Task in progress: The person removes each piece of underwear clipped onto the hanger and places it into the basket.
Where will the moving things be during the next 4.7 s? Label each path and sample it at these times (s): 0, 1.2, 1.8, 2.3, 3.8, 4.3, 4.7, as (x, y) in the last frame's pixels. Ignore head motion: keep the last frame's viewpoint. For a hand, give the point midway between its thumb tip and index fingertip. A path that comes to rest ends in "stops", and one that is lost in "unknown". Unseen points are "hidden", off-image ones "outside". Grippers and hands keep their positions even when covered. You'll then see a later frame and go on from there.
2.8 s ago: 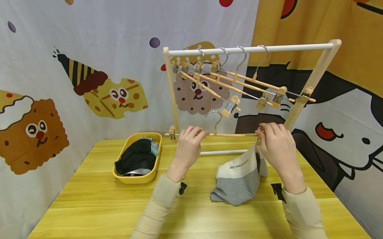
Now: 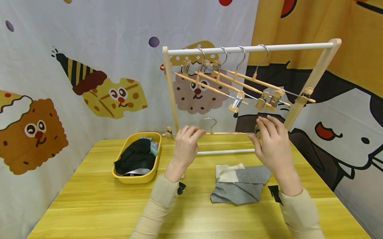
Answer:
wooden clip hanger: (212, 133) (225, 135) (232, 134) (236, 134) (298, 98) (302, 73) (292, 73)
left hand: (200, 135) (216, 137) (197, 121) (180, 115) (175, 111) stops
right hand: (254, 127) (244, 138) (249, 138) (253, 138) (317, 105) (323, 79) (316, 77)

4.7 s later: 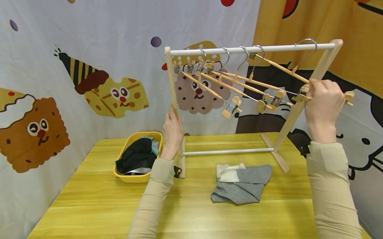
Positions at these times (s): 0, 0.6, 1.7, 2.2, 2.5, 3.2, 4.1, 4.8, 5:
gray underwear with cream waistband: (241, 184) (241, 184) (241, 184) (241, 184) (241, 184) (246, 185) (240, 184) (194, 165) (176, 157)
wooden clip hanger: (293, 74) (283, 79) stops
left hand: (177, 111) (177, 111) (179, 121) (198, 150) (229, 160) (247, 187) (235, 179) (190, 160) (169, 152)
right hand: (317, 78) (308, 81) (269, 119) (287, 117) (299, 115) (294, 121) stops

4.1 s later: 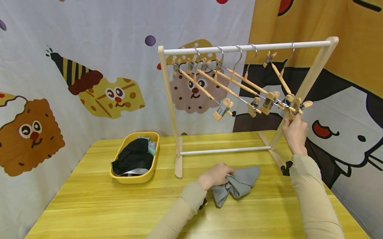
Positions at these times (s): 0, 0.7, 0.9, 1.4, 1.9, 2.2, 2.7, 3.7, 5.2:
gray underwear with cream waistband: (236, 184) (190, 165) (171, 158) (137, 138) (139, 145) (142, 144) (144, 144) (141, 142) (141, 142)
left hand: (232, 178) (186, 160) (165, 153) (126, 136) (128, 143) (137, 139) (142, 145) (142, 146) (142, 155)
right hand: (292, 118) (292, 118) (292, 119) (291, 119) (291, 118) (291, 119) (291, 119) (229, 143) (150, 171)

